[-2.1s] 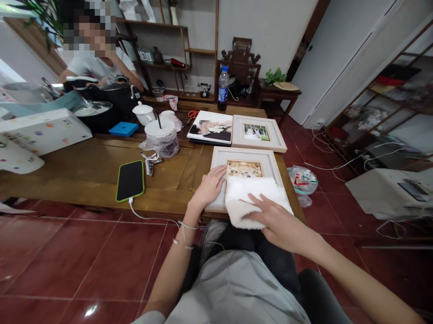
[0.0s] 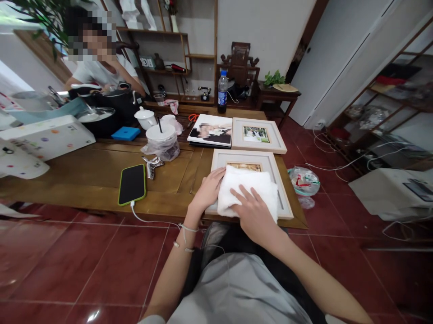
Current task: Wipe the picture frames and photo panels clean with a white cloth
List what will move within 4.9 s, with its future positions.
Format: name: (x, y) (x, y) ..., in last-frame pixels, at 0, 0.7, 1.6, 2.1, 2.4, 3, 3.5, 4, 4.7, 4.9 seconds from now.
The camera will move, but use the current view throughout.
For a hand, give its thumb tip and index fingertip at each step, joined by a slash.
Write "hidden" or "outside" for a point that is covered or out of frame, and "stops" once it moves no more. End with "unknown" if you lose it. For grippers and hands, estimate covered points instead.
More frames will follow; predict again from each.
white cloth: (248, 192) (289, 186) (258, 156) (287, 143) (268, 155) (271, 199) (264, 155) (267, 198) (258, 162) (259, 171)
right hand: (242, 213)/(229, 210) (303, 206)/(286, 208) (262, 169)/(248, 164) (292, 160)/(281, 152) (266, 168)/(256, 157) (280, 223)/(255, 209) (266, 171)/(253, 161) (278, 222)/(251, 209) (258, 181)/(244, 175) (263, 192)/(244, 187)

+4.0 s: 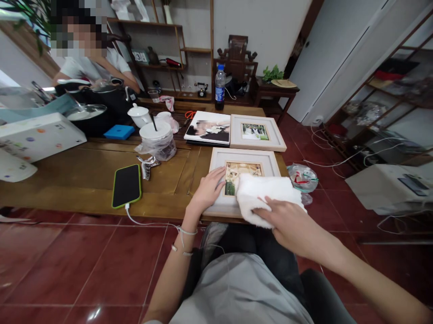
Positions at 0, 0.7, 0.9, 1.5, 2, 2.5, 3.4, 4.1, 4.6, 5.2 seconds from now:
white cloth: (269, 198) (258, 160) (259, 170) (261, 176) (250, 166) (261, 203) (240, 184) (314, 160) (272, 170) (271, 170)
right hand: (280, 223)/(252, 210) (259, 179)/(244, 174) (263, 191)/(244, 186) (270, 197)/(249, 186) (254, 186)/(236, 183) (292, 225)/(261, 227) (244, 202)/(224, 203) (334, 173)/(310, 162) (278, 191)/(259, 190) (279, 190)/(261, 181)

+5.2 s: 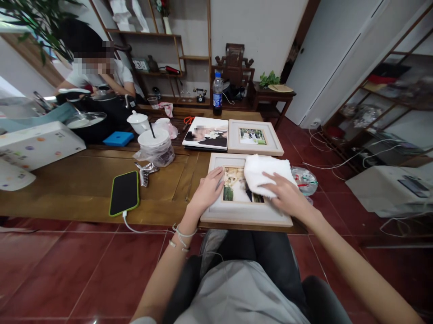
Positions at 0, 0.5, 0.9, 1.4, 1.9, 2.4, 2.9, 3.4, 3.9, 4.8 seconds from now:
white cloth: (269, 175) (263, 171) (268, 210) (263, 160) (272, 214) (265, 158) (264, 189) (261, 189) (258, 162) (258, 161)
right hand: (276, 195)/(259, 186) (268, 191)/(251, 185) (290, 241)/(258, 230) (263, 177)/(248, 169) (300, 244)/(265, 238) (269, 175)/(253, 164) (275, 211)/(250, 208) (272, 212)/(247, 203) (258, 181)/(243, 176) (258, 180)/(242, 173)

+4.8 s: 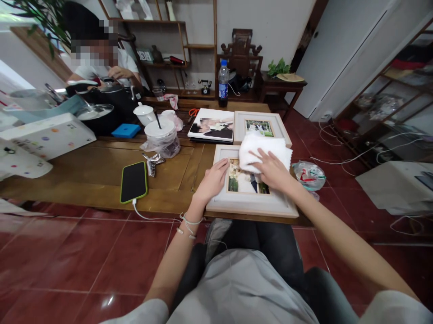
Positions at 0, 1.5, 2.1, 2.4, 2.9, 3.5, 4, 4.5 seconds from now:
white cloth: (265, 153) (254, 157) (262, 187) (269, 151) (247, 183) (288, 172) (240, 150) (286, 155)
right hand: (264, 172)/(247, 165) (253, 175)/(235, 172) (289, 208)/(259, 205) (269, 169)/(252, 158) (240, 205)/(226, 201) (314, 189)/(289, 184) (244, 162)/(228, 160) (294, 168)/(273, 167)

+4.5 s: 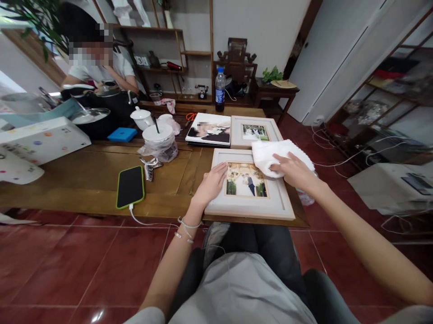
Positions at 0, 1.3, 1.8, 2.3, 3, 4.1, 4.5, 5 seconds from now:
white cloth: (281, 158) (268, 198) (267, 151) (274, 189) (264, 151) (263, 152) (256, 167) (259, 205)
right hand: (289, 171)/(270, 170) (288, 224)/(259, 209) (269, 168)/(255, 158) (277, 211)/(255, 201) (266, 167)/(251, 157) (266, 170)/(251, 159) (260, 185)/(243, 182) (277, 230)/(246, 225)

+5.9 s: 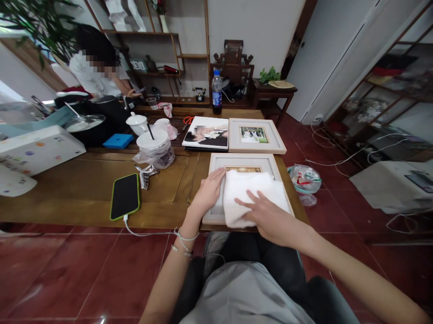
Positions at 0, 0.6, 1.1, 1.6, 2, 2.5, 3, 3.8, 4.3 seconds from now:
white cloth: (255, 197) (266, 167) (245, 176) (275, 193) (298, 144) (243, 157) (281, 172) (265, 157) (270, 186)
left hand: (221, 180)/(228, 170) (221, 180)/(228, 170) (221, 177)/(223, 162) (225, 182)/(229, 171) stops
right hand: (263, 221)/(238, 219) (280, 175)/(264, 170) (234, 196)/(224, 193) (269, 214)/(255, 215) (313, 150)/(297, 140) (241, 172)/(227, 169) (293, 188)/(273, 188) (278, 172)/(258, 166) (277, 209)/(255, 201)

